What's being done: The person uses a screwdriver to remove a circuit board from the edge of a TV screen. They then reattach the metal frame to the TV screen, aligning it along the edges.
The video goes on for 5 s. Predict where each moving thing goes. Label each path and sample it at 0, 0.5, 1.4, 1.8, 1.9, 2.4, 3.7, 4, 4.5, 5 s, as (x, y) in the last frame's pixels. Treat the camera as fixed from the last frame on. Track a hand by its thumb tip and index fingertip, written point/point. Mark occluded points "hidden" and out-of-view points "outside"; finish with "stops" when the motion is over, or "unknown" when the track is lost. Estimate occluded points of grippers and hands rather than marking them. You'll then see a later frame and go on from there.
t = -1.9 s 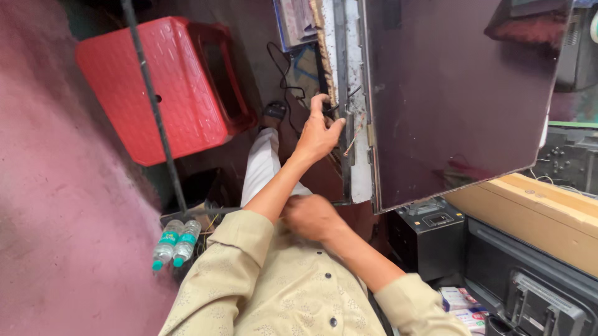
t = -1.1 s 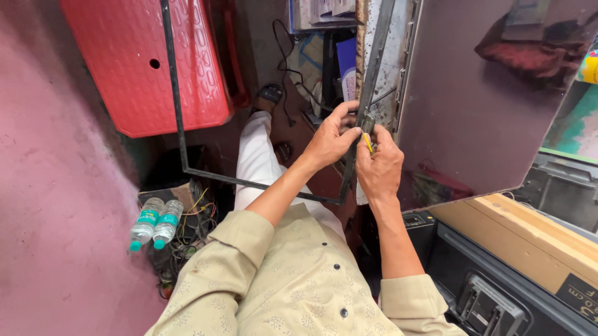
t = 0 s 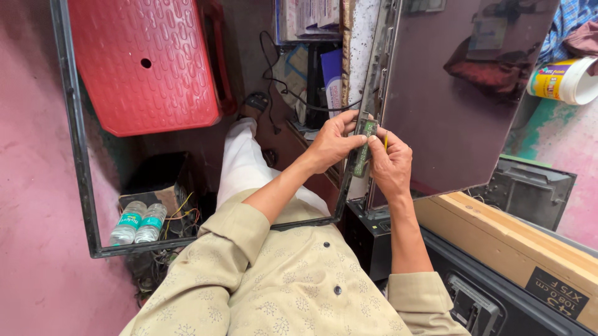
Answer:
black rectangular TV bezel frame: (374, 75) (375, 82) (374, 84) (374, 84) (375, 85) (375, 80) (390, 88) (389, 96) stops
small yellow screwdriver: (386, 142) (387, 149) (377, 133) (380, 134) (381, 134) (387, 134) (388, 134) (383, 156) (375, 192) (374, 189)
narrow green circuit board: (364, 147) (366, 152) (367, 154) (368, 154) (370, 155) (369, 152) (375, 157) stops
left hand: (366, 137)/(372, 116) (366, 139)/(371, 123) (368, 144)/(376, 125) (368, 144)/(376, 123) (369, 144)/(375, 122) (368, 140)/(374, 118) (378, 146)/(387, 130) (377, 146)/(384, 134) stops
right hand: (371, 135)/(365, 128) (371, 139)/(369, 133) (380, 137)/(380, 131) (384, 135)/(383, 131) (380, 136)/(385, 134) (380, 133)/(392, 137) (389, 136)/(396, 138) (390, 136)/(397, 141) (368, 188)/(371, 189) (370, 185)/(373, 186)

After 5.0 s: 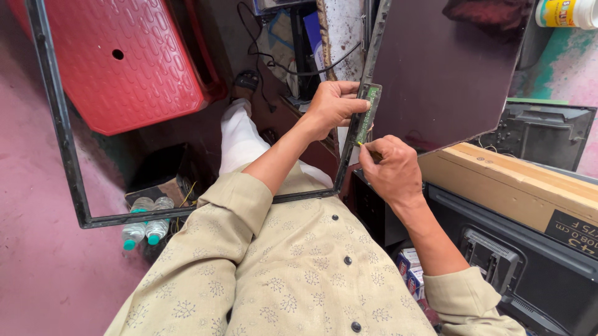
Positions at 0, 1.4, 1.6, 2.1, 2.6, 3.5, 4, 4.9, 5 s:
black rectangular TV bezel frame: (373, 51) (373, 52) (373, 49) (372, 48) (372, 50) (380, 38) (370, 34) (385, 46) (386, 50)
small yellow screwdriver: (368, 150) (398, 111) (388, 110) (382, 112) (379, 107) (376, 114) (379, 114) (394, 110) (397, 118)
narrow green circuit board: (368, 114) (366, 116) (366, 115) (366, 113) (365, 113) (360, 106) (353, 96) (368, 107) (368, 108)
left hand: (367, 105)/(374, 92) (367, 104)/(373, 92) (366, 103)/(374, 91) (358, 119)/(371, 84) (358, 116)/(369, 83) (357, 106)/(370, 95) (357, 105)/(359, 92) (380, 114)/(362, 102) (381, 114)/(362, 104)
right hand: (363, 147)/(366, 147) (385, 115)/(393, 103) (367, 113)/(377, 105) (361, 117)/(367, 109) (361, 116)/(358, 102) (357, 111)/(365, 104) (377, 119)/(378, 106) (391, 107)/(393, 100) (391, 106)/(394, 102)

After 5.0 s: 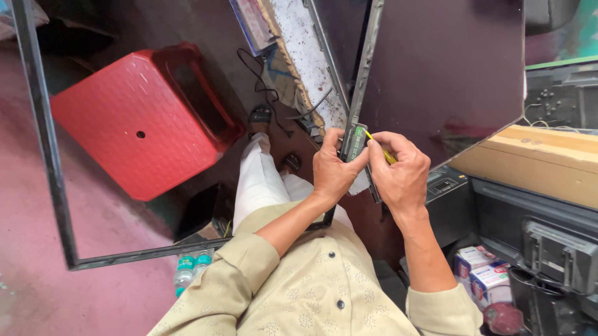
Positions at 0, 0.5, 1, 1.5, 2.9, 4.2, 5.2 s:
black rectangular TV bezel frame: (361, 84) (366, 87) (369, 83) (369, 84) (377, 82) (379, 86) (388, 80)
small yellow screwdriver: (383, 151) (374, 138) (377, 136) (375, 136) (376, 137) (364, 139) (372, 149)
narrow green circuit board: (356, 143) (359, 143) (361, 142) (360, 141) (362, 141) (358, 148) (370, 144)
left hand: (370, 146)/(350, 139) (374, 146)/(353, 142) (372, 147)/(352, 139) (372, 147)/(351, 139) (368, 151)/(350, 138) (378, 165)/(354, 145) (368, 170)/(358, 159)
right hand: (373, 141)/(377, 136) (371, 137)/(371, 132) (372, 132)/(375, 132) (369, 133)/(375, 133) (372, 137)/(381, 137) (367, 140)/(373, 140) (369, 150)/(367, 145)

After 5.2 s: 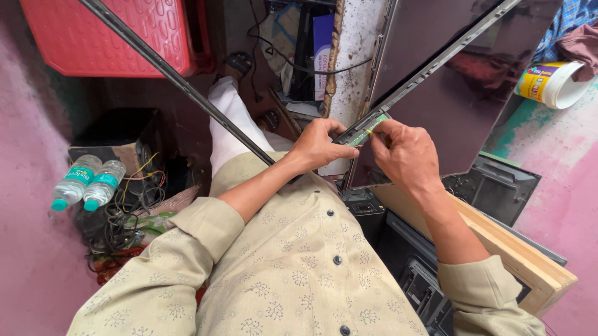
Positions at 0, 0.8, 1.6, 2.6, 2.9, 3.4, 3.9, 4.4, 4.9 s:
small yellow screwdriver: (376, 134) hidden (360, 151) (348, 150) (345, 148) (361, 147) (376, 146) (390, 145) (380, 145)
narrow green circuit board: (367, 132) (350, 137) (365, 134) (366, 133) (366, 133) (372, 124) (371, 126) (362, 134) (365, 133)
right hand: (373, 134)/(372, 129) (368, 135)/(369, 130) (356, 151)/(359, 148) (349, 155)/(349, 148) (348, 154)/(348, 149) (344, 157)/(347, 155) (348, 156)/(349, 150) (380, 144)/(382, 141) (361, 138)/(362, 137)

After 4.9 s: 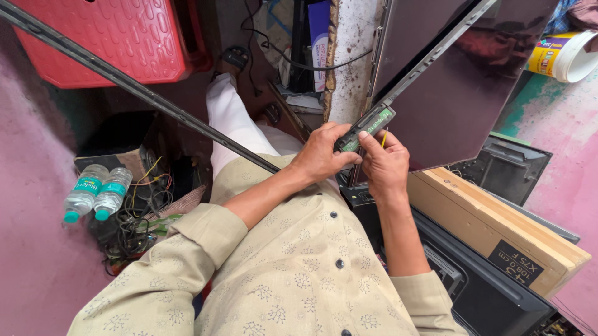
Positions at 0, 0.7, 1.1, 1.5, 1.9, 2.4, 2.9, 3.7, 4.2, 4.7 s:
black rectangular TV bezel frame: (416, 72) (423, 71) (425, 73) (414, 69) (411, 68) (409, 68) (404, 66) (406, 63) (403, 62) (334, 86)
small yellow screwdriver: (384, 140) (388, 138) (390, 138) (399, 141) (403, 141) (405, 138) (403, 137) (402, 138) (399, 135) (450, 150)
narrow green circuit board: (368, 129) (372, 129) (373, 132) (383, 135) (385, 132) (382, 129) (380, 128) (381, 126) (379, 124) (374, 128)
left hand: (359, 160)/(355, 130) (352, 152)/(360, 135) (349, 141)/(359, 132) (342, 136)/(355, 127) (344, 136)/(356, 121) (341, 137)/(354, 123) (342, 134)/(354, 119) (342, 138)/(355, 123) (312, 186)/(335, 172) (264, 210)/(279, 192)
right hand: (365, 134)/(365, 133) (370, 135)/(368, 134) (371, 135)/(371, 133) (382, 134)/(374, 127) (388, 136)/(382, 126) (384, 133)/(381, 126) (381, 131)/(379, 126) (382, 129)/(378, 124) (380, 126)/(376, 120) (501, 120)/(459, 72)

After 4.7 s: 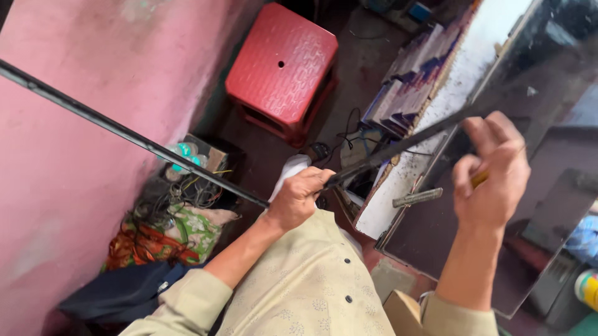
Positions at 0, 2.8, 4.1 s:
black rectangular TV bezel frame: (402, 147) (269, 59) (269, 59)
small yellow screwdriver: (479, 178) (489, 283) (321, 261)
left hand: (314, 188)/(336, 175) (205, 65)/(199, 63) (262, 130)/(236, 133)
right hand: (517, 148)/(494, 124) (481, 252)/(481, 253) (321, 247)/(323, 248)

